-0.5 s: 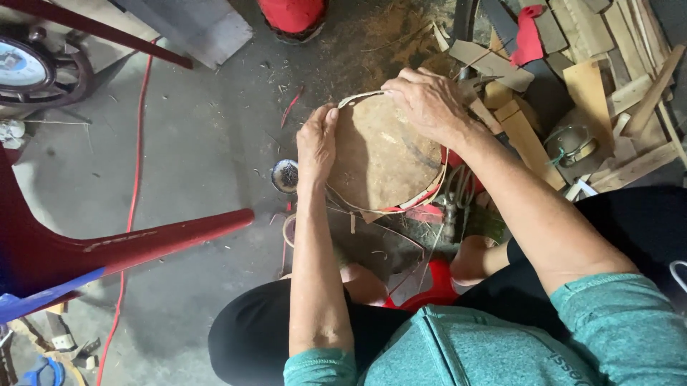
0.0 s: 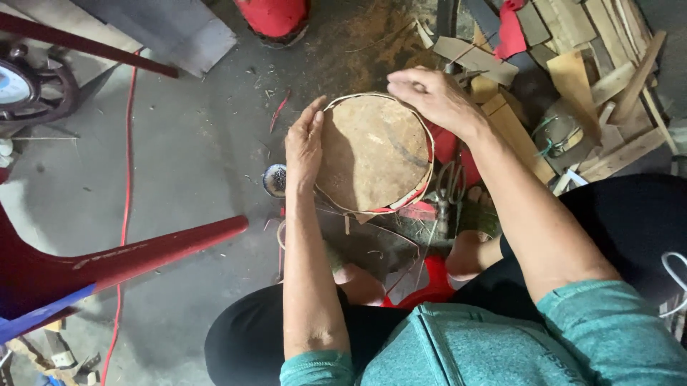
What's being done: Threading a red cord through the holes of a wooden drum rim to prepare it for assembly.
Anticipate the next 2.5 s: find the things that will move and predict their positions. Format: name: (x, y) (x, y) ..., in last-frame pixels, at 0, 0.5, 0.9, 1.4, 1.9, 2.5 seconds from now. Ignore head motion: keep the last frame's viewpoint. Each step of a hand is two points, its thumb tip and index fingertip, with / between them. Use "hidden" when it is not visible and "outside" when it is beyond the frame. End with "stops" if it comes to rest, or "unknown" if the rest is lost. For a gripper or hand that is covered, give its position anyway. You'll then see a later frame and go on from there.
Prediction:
left hand: (319, 117)/(322, 101) (320, 113)/(329, 103) (322, 115)/(330, 104) (322, 113)/(327, 106) (304, 159)/(292, 148) (307, 166)/(306, 160)
right hand: (392, 90)/(390, 79) (412, 99)/(407, 108) (395, 99)/(393, 97) (401, 95)/(399, 100) (414, 118)/(410, 96) (401, 113)/(402, 82)

